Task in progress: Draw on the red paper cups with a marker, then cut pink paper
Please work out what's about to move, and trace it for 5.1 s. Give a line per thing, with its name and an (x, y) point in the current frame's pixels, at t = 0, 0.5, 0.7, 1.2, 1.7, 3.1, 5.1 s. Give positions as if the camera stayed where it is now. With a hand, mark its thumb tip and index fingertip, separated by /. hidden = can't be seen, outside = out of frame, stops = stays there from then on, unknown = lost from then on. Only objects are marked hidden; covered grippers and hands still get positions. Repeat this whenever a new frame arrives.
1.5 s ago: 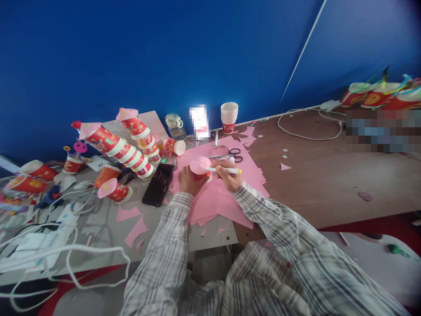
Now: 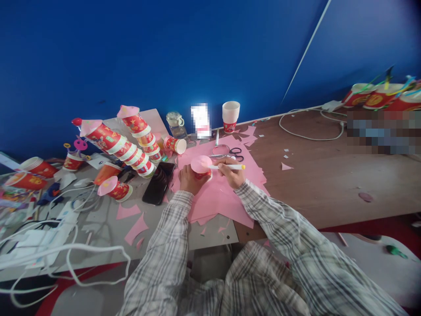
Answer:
right hand: (220, 164)/(215, 166) (217, 166)/(212, 167) (217, 166)/(211, 168) (215, 168)/(210, 168) (220, 164)/(215, 165) (223, 160)/(219, 161) (217, 162)/(218, 152)

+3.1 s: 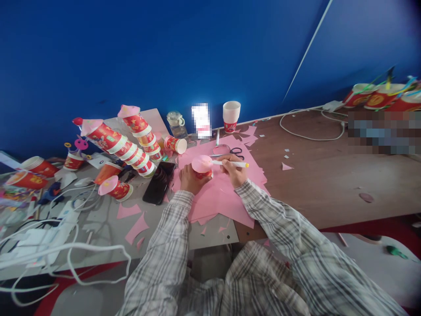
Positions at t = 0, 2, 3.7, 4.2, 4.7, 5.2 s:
white marker with yellow end: (232, 163) (224, 161) (227, 170) (221, 171) (222, 170) (226, 169)
right hand: (224, 160)/(219, 160) (218, 162)/(218, 152) (220, 165)/(213, 167) (215, 168)/(209, 164) (215, 168)/(209, 166) (219, 165)/(212, 165)

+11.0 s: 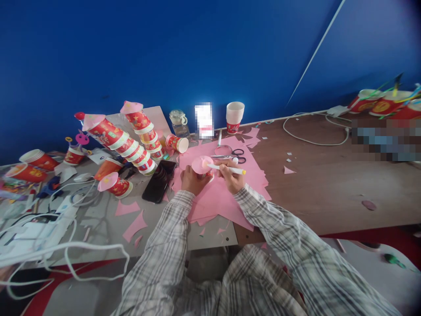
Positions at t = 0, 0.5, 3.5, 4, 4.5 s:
red paper cup with pink cone top: (203, 168) (203, 168) (200, 165) (202, 165) (207, 160)
left hand: (208, 177)/(197, 166) (207, 177)/(197, 166) (207, 175)/(196, 163) (205, 182)/(195, 165) (172, 164)/(174, 156)
right hand: (222, 166)/(215, 166) (217, 169)/(211, 168) (216, 169)/(216, 159) (216, 170)/(216, 159) (222, 170)/(220, 159)

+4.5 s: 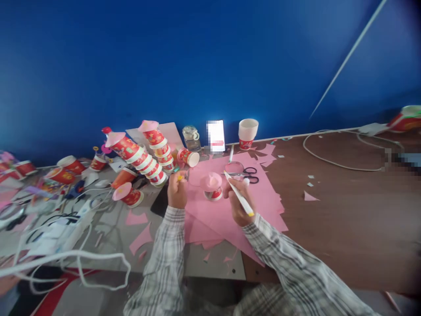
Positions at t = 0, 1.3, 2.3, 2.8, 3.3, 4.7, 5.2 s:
white marker with yellow end: (239, 195) (229, 202) (251, 157) (234, 157) stops
left hand: (179, 182)/(181, 173) (205, 196)/(210, 183) (192, 190)/(191, 175) (207, 200)/(204, 183) unknown
right hand: (227, 193)/(226, 181) (218, 201)/(210, 191) (248, 157)/(247, 152) (249, 159)/(242, 148) (246, 192)/(241, 183) (250, 188)/(245, 183) (235, 155)/(232, 154)

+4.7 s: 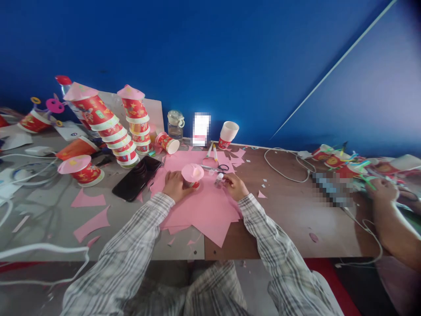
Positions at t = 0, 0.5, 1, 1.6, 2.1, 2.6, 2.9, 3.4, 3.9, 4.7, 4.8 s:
white marker with green end: (210, 150) (210, 150) (206, 149) (223, 173) (215, 178) (218, 175) (218, 178) (230, 168) (219, 181) (216, 184) (216, 184)
left hand: (196, 190)/(188, 174) (195, 190)/(187, 175) (195, 191)/(187, 176) (194, 189)/(184, 168) (201, 193)/(197, 187) (198, 191)/(197, 186) (197, 190)/(199, 186) (166, 165)/(172, 163) (175, 177)/(180, 174) (195, 189)/(188, 174) (195, 189)/(188, 174)
right hand: (223, 183)/(220, 178) (217, 151)/(214, 150) (209, 151)/(207, 148) (228, 166)/(228, 169) (218, 173)/(218, 174) (226, 169)/(224, 171) (225, 173)/(223, 174) (235, 171)/(234, 169) (220, 184)/(216, 179) (215, 185)/(212, 180) (215, 185)/(211, 180)

